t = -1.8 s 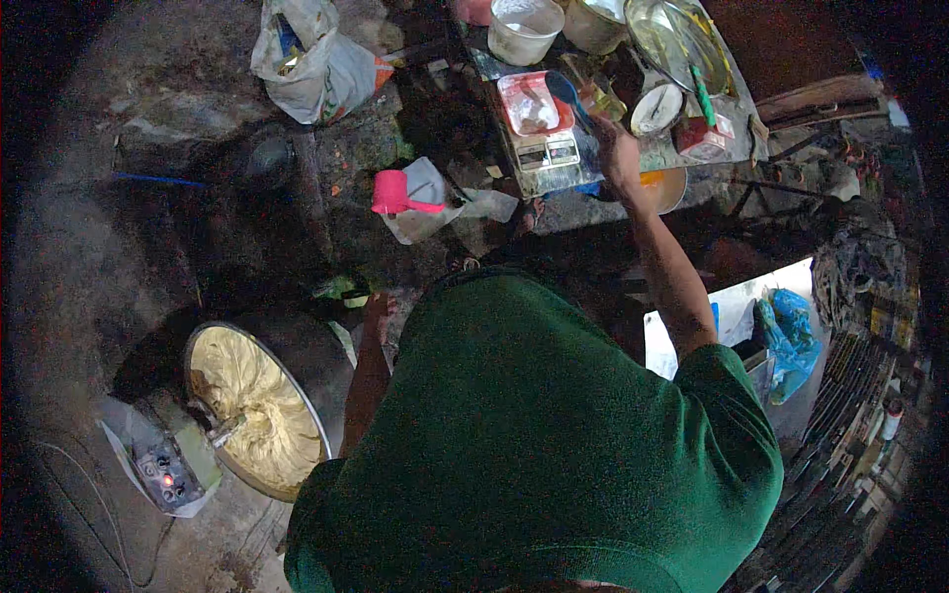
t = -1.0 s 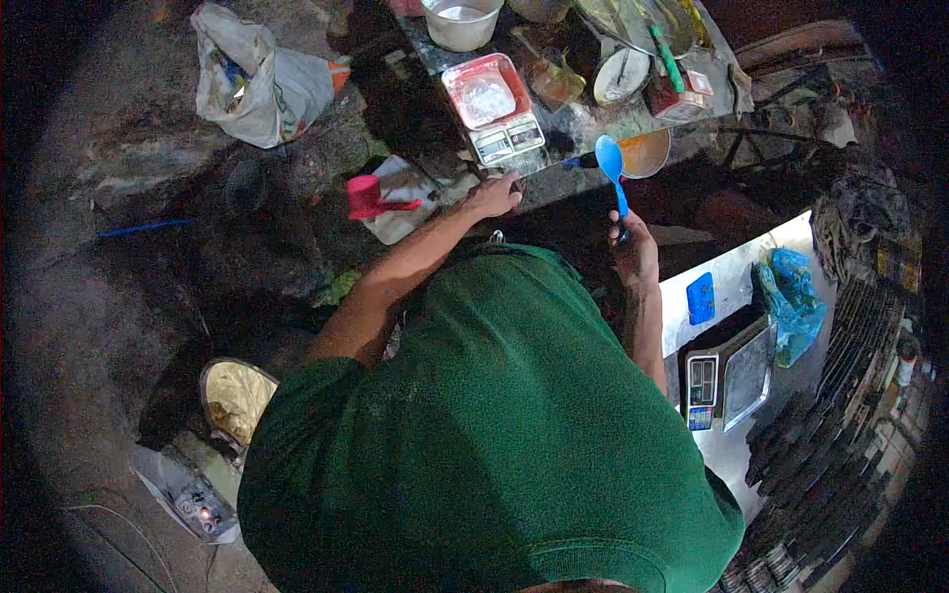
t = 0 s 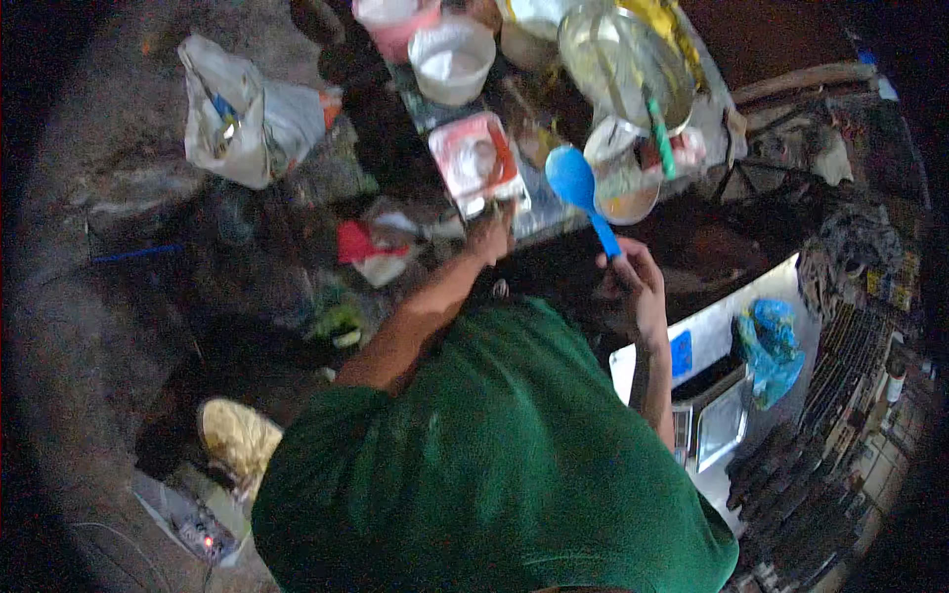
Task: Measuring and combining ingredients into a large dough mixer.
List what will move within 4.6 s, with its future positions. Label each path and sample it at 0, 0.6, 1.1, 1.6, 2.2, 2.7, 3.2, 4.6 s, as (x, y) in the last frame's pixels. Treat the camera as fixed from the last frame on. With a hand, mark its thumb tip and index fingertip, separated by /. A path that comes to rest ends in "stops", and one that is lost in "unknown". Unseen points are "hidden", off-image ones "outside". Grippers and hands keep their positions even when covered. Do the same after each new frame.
blue plastic spoon: (584, 202) outside outside outside outside outside (509, 147) (535, 158)
left hand: (530, 235)/(532, 203) (402, 257)/(410, 250) (377, 218)/(382, 215) (386, 186)/(389, 186) (388, 163)/(387, 162) (394, 274)/(391, 269) (386, 342)/(394, 343) (386, 343)/(391, 338)
right hand: (637, 266)/(632, 255) outside outside outside outside outside (583, 163)/(578, 174) (560, 183)/(554, 184)

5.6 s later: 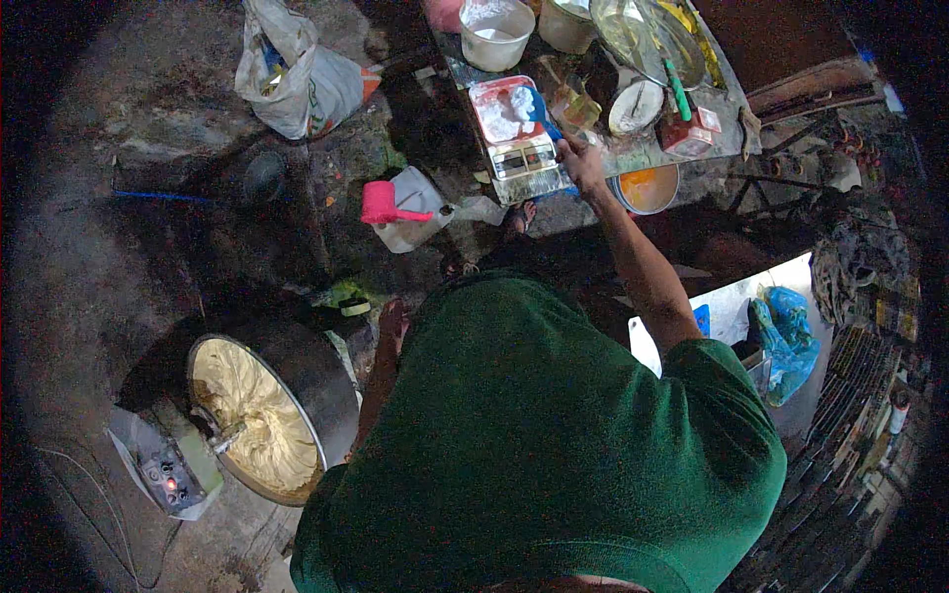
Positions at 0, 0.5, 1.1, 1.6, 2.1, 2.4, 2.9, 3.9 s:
left hand: (398, 300)/(405, 292) (390, 301)/(398, 297) (393, 313)/(402, 312) (390, 298)/(399, 297) unknown
right hand: (558, 141)/(555, 134) (563, 136)/(556, 137) (567, 140)/(561, 141) (557, 141)/(551, 144) (569, 135)/(561, 141) (566, 138)/(559, 142) (569, 134)/(567, 150) outside

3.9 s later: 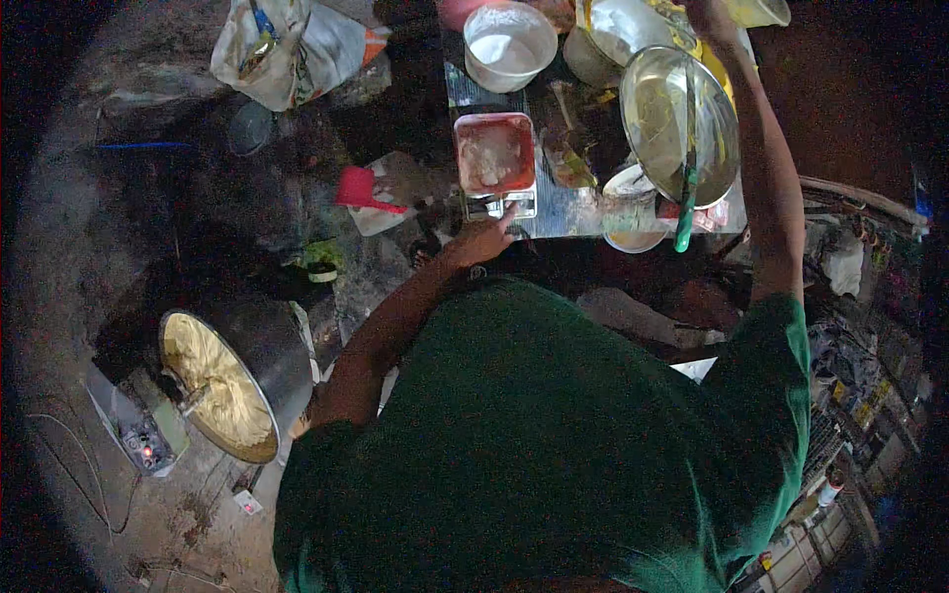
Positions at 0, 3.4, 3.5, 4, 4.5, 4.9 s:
left hand: (509, 238)/(513, 205) (350, 302)/(360, 295) (348, 299)/(360, 292) (341, 302)/(355, 301) (356, 281)/(356, 277) (354, 284)/(362, 278)
right hand: outside (567, 190)/(574, 174) (557, 189)/(564, 172) (559, 194)/(561, 177) (563, 198)/(562, 184) (556, 209)/(557, 195)

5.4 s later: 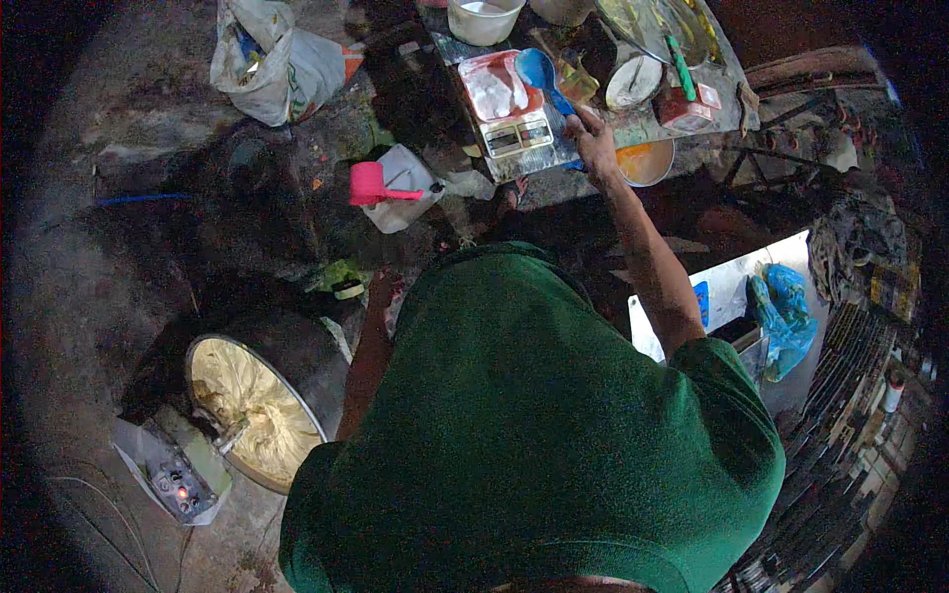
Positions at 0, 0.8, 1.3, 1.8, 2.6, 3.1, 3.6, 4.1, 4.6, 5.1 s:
blue plastic spoon: (547, 86) (561, 76) (585, 87) (588, 48) outside outside outside outside outside outside
round pink ribbed lid: hidden hidden hidden hidden outside (297, 81) (389, 290) (364, 245) (341, 223) (330, 207)
left hand: (394, 268)/(395, 266) (480, 198)/(480, 182) (525, 168)/(535, 139) (569, 179)/(564, 145) outside (298, 127)/(292, 127) (407, 324)/(404, 312) (390, 282)/(376, 276) (376, 264)/(355, 258) (348, 257)/(340, 243)
right hand: (569, 117)/(566, 107) (588, 107)/(578, 103) (621, 127)/(610, 121) (643, 91)/(631, 84) outside outside outside outside outside outside

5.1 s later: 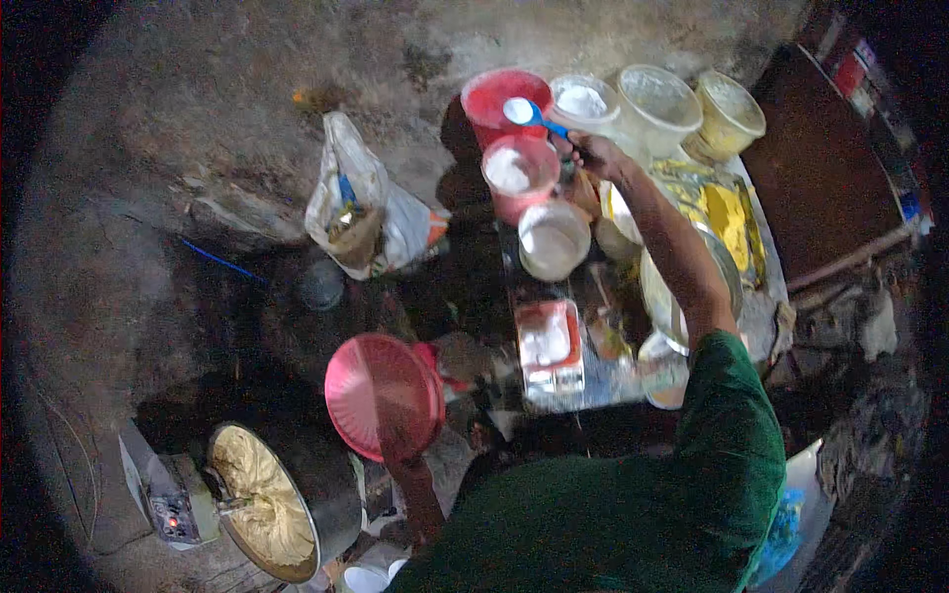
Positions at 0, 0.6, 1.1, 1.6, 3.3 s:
blue plastic spoon: (540, 120) (577, 335) (582, 334) (587, 339) (518, 91)
round pink ribbed lid: (383, 396) (363, 390) (357, 407) (373, 383) (395, 410)
left hand: (386, 443)/(384, 426) (367, 435)/(359, 422) (365, 449)/(353, 429) (376, 434)/(358, 421) (397, 463)/(403, 446)
right hand: (570, 133)/(565, 139) (603, 361)/(598, 358) (592, 363)/(595, 350) (594, 372)/(596, 359) (522, 107)/(520, 112)

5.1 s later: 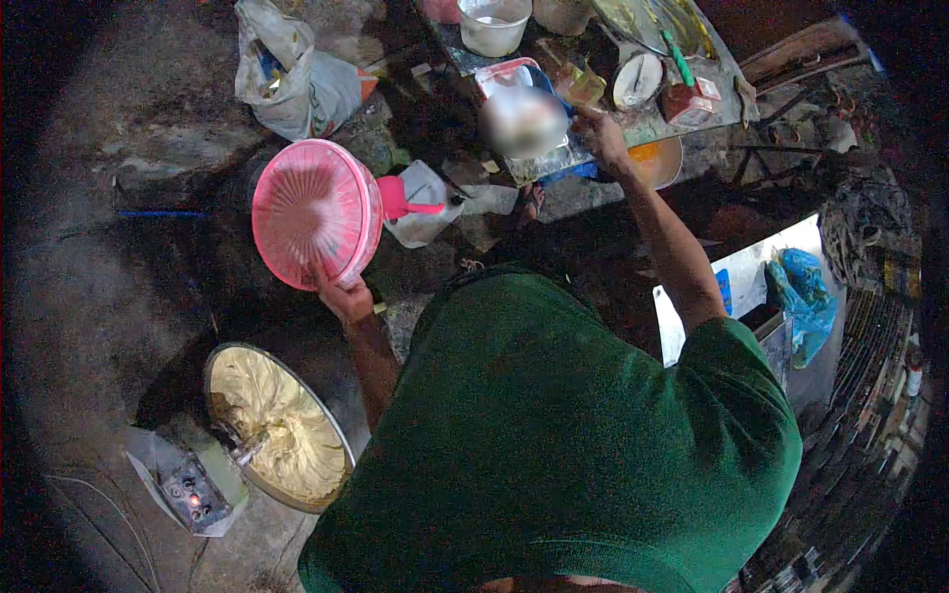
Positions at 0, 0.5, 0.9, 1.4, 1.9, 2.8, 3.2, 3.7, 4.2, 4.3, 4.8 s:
blue plastic spoon: (550, 90) (547, 93) (556, 91) (556, 92) (538, 110) (552, 103) (540, 89) (542, 99) (553, 90) (553, 91) (554, 102)
round pink ribbed lid: (316, 215) (314, 223) (324, 202) (327, 195) (326, 192) (327, 196) (324, 202) (330, 186) (334, 176) (333, 180) (329, 200)
left hand: (340, 272)/(320, 268) (338, 283)/(321, 270) (345, 265)/(326, 254) (352, 249)/(327, 239) (348, 248)/(326, 231) (339, 247)/(325, 233) (328, 253)/(330, 241) (334, 235)/(339, 223) (358, 227)/(329, 221) (362, 231)/(331, 223) (329, 252)/(326, 236)
right hand: (573, 121)/(570, 113) (571, 127)/(569, 113) (574, 120)/(572, 114) (579, 117)/(573, 113) (555, 129)/(551, 128) (578, 132)/(572, 137) (565, 110)/(560, 110) (563, 123)/(558, 122) (579, 119)/(571, 122) (581, 120)/(573, 124) (578, 127)/(571, 132)

